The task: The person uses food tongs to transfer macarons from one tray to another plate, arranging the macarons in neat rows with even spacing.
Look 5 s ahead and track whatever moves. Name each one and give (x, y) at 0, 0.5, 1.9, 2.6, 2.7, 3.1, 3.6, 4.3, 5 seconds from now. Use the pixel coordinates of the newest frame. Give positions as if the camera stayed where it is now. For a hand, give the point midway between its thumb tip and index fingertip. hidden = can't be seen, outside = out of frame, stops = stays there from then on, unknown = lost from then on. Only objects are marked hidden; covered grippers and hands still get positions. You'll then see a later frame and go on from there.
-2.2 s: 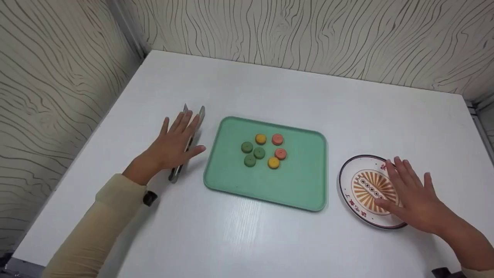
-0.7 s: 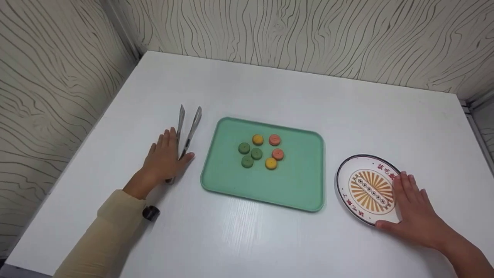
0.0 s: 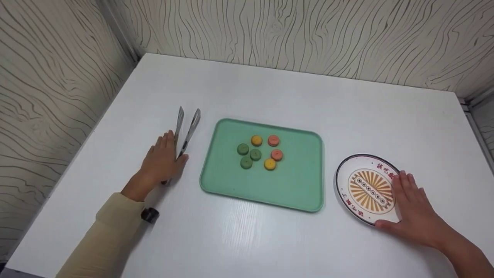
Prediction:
metal food tongs: (179, 146) (177, 146) (170, 140) (168, 130) (168, 130) (170, 131) (172, 132) (178, 136) (189, 141)
left hand: (184, 150) (183, 149) (177, 146) (176, 137) (176, 137) (177, 137) (180, 138) (186, 142) (199, 149)

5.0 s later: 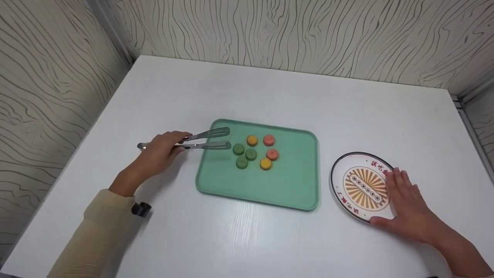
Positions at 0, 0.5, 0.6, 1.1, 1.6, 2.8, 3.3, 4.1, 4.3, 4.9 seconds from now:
metal food tongs: (184, 142) (192, 143) (193, 143) (197, 143) (201, 144) stops
left hand: (195, 150) (201, 150) (203, 150) (207, 150) (209, 151) (213, 152) stops

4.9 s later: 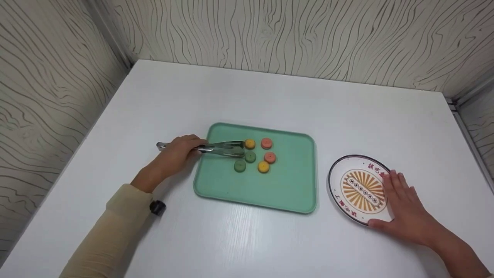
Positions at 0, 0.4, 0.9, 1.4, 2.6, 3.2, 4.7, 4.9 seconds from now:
metal food tongs: (201, 148) (201, 147) (203, 144) (210, 142) (229, 139) (239, 139) (268, 142) (272, 142)
green macaron: (237, 151) (237, 151) (238, 148) (246, 146) (266, 146) (275, 146) (305, 151) (309, 151)
left hand: (211, 156) (211, 155) (212, 153) (219, 151) (238, 147) (248, 146) (275, 150) (278, 150)

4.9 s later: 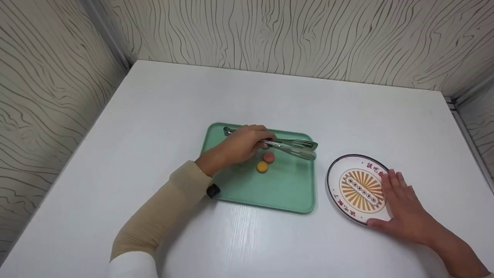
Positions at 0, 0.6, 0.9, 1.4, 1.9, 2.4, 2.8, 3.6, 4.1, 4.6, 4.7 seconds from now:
metal food tongs: (270, 142) (281, 144) (287, 145) (297, 149) (304, 151) (313, 152) (318, 154) (334, 157) (342, 159) stops
green macaron: (307, 151) (318, 153) (323, 155) (336, 160) (343, 163) (350, 164) (355, 164) (370, 165) (376, 167) stops
left hand: (277, 150) (286, 151) (291, 153) (302, 156) (310, 158) (317, 159) (322, 159) (337, 162) (346, 166) stops

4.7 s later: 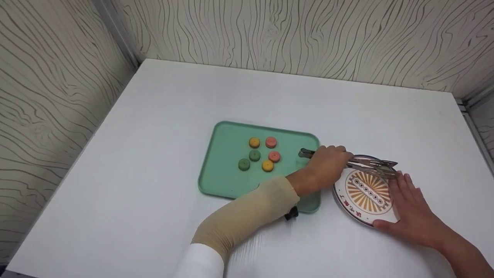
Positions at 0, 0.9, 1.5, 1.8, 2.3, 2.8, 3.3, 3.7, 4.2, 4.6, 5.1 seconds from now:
metal food tongs: (350, 161) (350, 163) (350, 163) (349, 162) (349, 162) (351, 162) (351, 162) (351, 162) (351, 161) (345, 161) (340, 160)

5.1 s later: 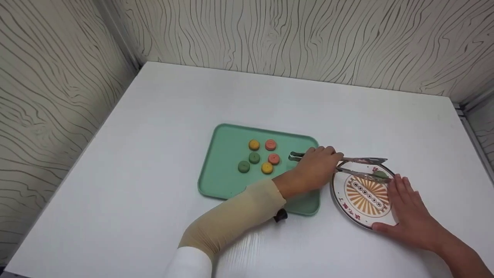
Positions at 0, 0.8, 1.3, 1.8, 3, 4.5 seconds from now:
metal food tongs: (339, 163) (331, 162) (325, 162) (319, 162) (300, 159) (278, 158)
left hand: (345, 170) (337, 169) (331, 169) (325, 169) (306, 165) (284, 164)

